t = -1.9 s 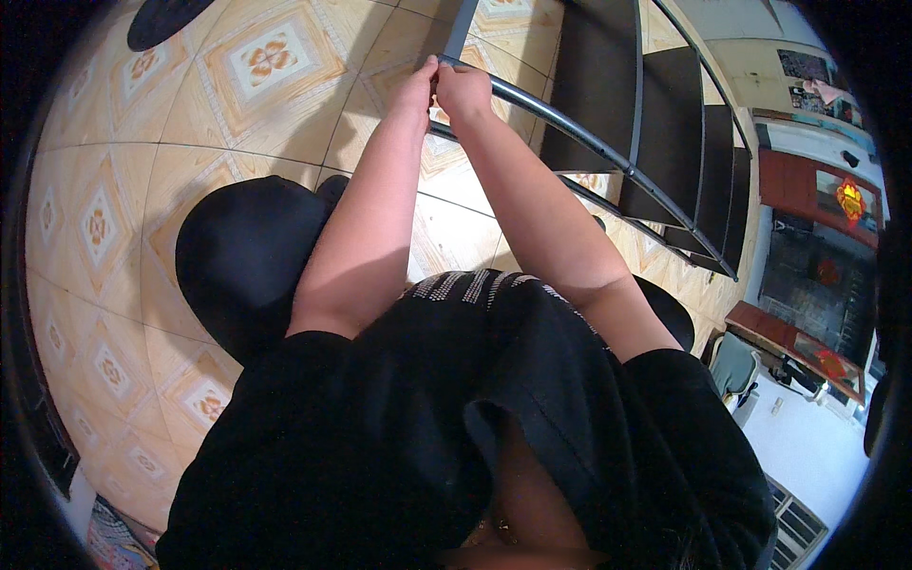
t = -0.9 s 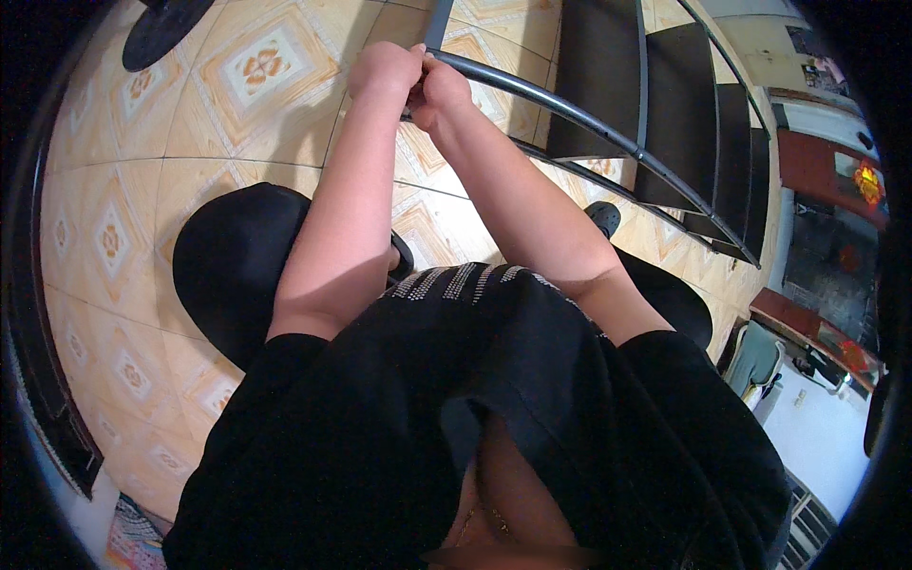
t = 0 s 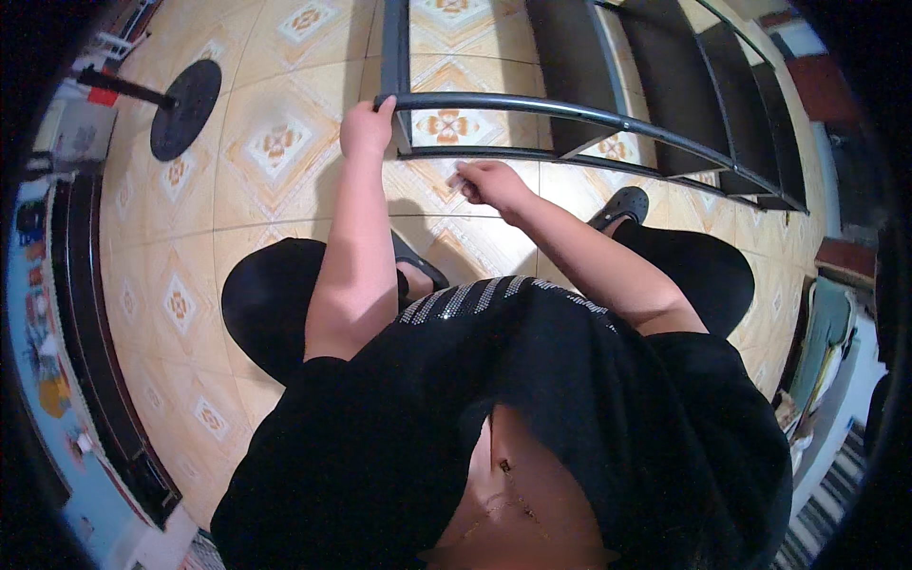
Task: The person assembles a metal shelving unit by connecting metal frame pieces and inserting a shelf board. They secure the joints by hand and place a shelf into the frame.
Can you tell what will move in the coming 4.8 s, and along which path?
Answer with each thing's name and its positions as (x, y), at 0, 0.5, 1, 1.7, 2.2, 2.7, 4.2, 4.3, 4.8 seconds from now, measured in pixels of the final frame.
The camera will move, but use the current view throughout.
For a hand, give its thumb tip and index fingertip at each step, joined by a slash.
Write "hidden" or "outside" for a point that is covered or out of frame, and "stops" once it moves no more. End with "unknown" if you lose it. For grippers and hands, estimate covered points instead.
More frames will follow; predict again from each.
small green cushioned stool with cat picture: hidden hidden hidden hidden (524, 297) (501, 375) hidden hidden hidden
small silver hex key: (459, 177) (620, 200) (677, 91) (573, 167) hidden hidden hidden hidden hidden
left hand: (392, 100)/(379, 110) (394, 64)/(369, 65) (451, 134)/(454, 75) (465, 145)/(464, 126) (499, 297)/(479, 275) (464, 352)/(438, 375) (30, 239)/(56, 259) unknown
right hand: (458, 165)/(451, 185) (628, 189)/(612, 203) (679, 86)/(666, 99) (576, 165)/(584, 176) (560, 300)/(569, 313) (533, 362)/(537, 361) unknown

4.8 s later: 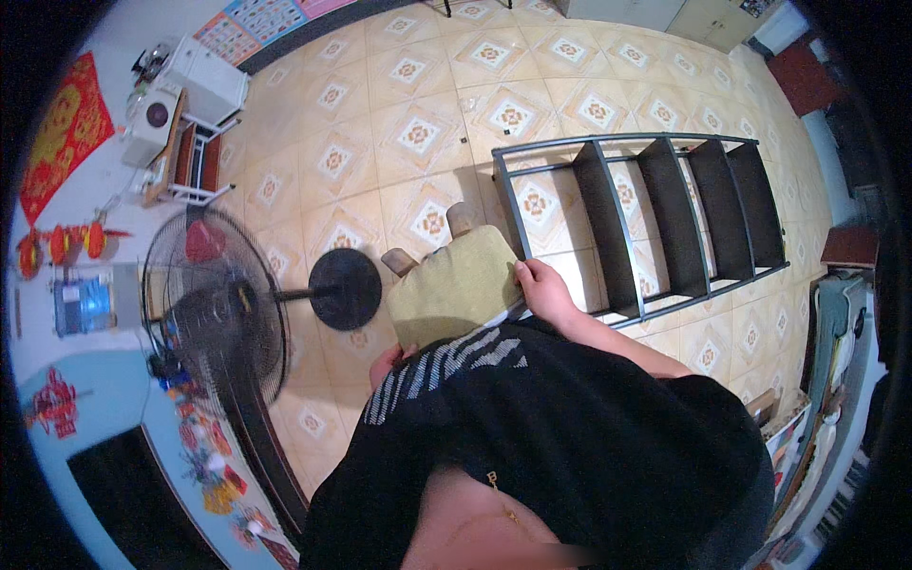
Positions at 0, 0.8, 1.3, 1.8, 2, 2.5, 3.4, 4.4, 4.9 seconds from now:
small green cushioned stool with cat picture: (452, 288) (433, 34) outside (619, 9) (629, 24) (577, 33) (552, 75) hidden hidden
left hand: (415, 346)/(414, 340) (376, 55)/(380, 56) outside outside outside/(646, 8) (598, 15)/(613, 31) (569, 67)/(577, 78) (611, 153)/(618, 167) (617, 158)/(625, 173)
right hand: (518, 265)/(522, 278) (483, 39)/(483, 55) (569, 19)/(561, 28) (620, 34)/(607, 36) (606, 36)/(591, 35) (535, 28)/(530, 25) (532, 84)/(525, 80) (578, 115)/(577, 118) (465, 82)/(464, 88)

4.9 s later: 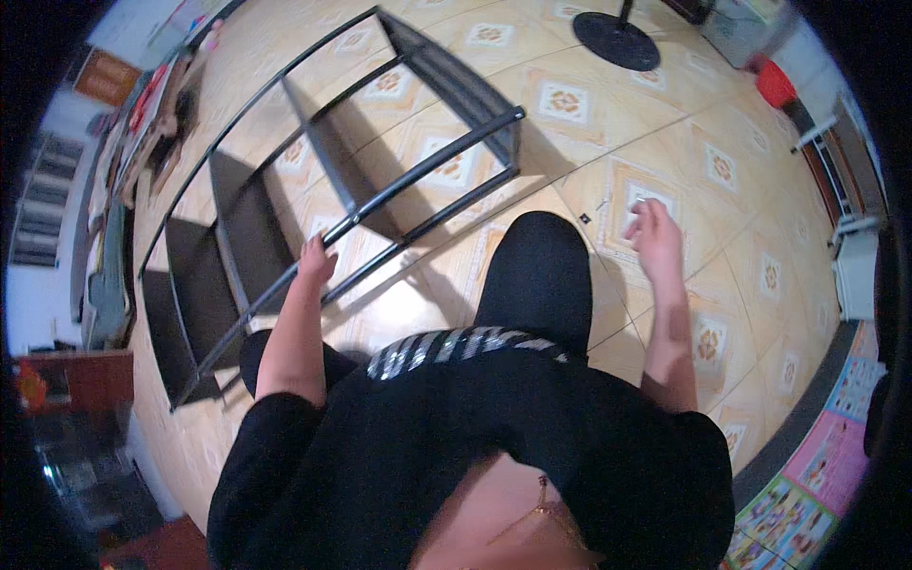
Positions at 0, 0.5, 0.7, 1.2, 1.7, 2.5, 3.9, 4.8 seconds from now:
small silver hex key: hidden (551, 99) (541, 125) (520, 121) (523, 122) (529, 124) stops
left hand: (336, 255)/(320, 232) (335, 257)/(320, 229) (343, 204)/(331, 193) (510, 116)/(500, 127) (516, 116)/(512, 123) stops
right hand: (638, 205)/(632, 203) (558, 108)/(566, 110) (552, 132)/(559, 133) (524, 126)/(531, 130) (523, 120)/(524, 130) (530, 124)/(538, 129) stops

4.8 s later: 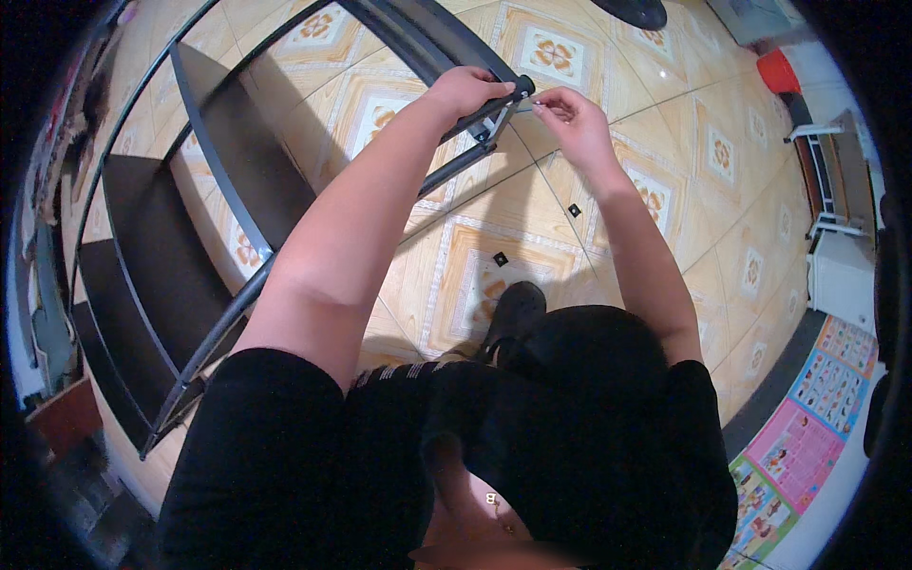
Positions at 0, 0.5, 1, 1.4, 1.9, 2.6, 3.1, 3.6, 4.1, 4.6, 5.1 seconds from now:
small silver hex key: (526, 108) (522, 96) (517, 95) (512, 98) (512, 101) (522, 94) (514, 97) (507, 98) (507, 67) (510, 73) (502, 82)
left hand: (513, 91)/(499, 96) (502, 85)/(493, 95) (503, 86)/(493, 94) (504, 85)/(495, 92) (506, 85)/(497, 93) (491, 77)/(472, 62) (522, 123)/(535, 129) (496, 100)/(511, 114) (517, 70)/(505, 71) (521, 80)/(509, 83) (486, 65)/(477, 66)
right hand: (538, 109)/(538, 101) (522, 103)/(529, 97) (524, 99)/(529, 96) (518, 84)/(521, 87) (512, 109)/(519, 93) (525, 101)/(529, 96) (523, 94)/(523, 91) (516, 90)/(521, 95) (551, 82)/(545, 64) (546, 98)/(545, 84) (522, 100)/(525, 92)

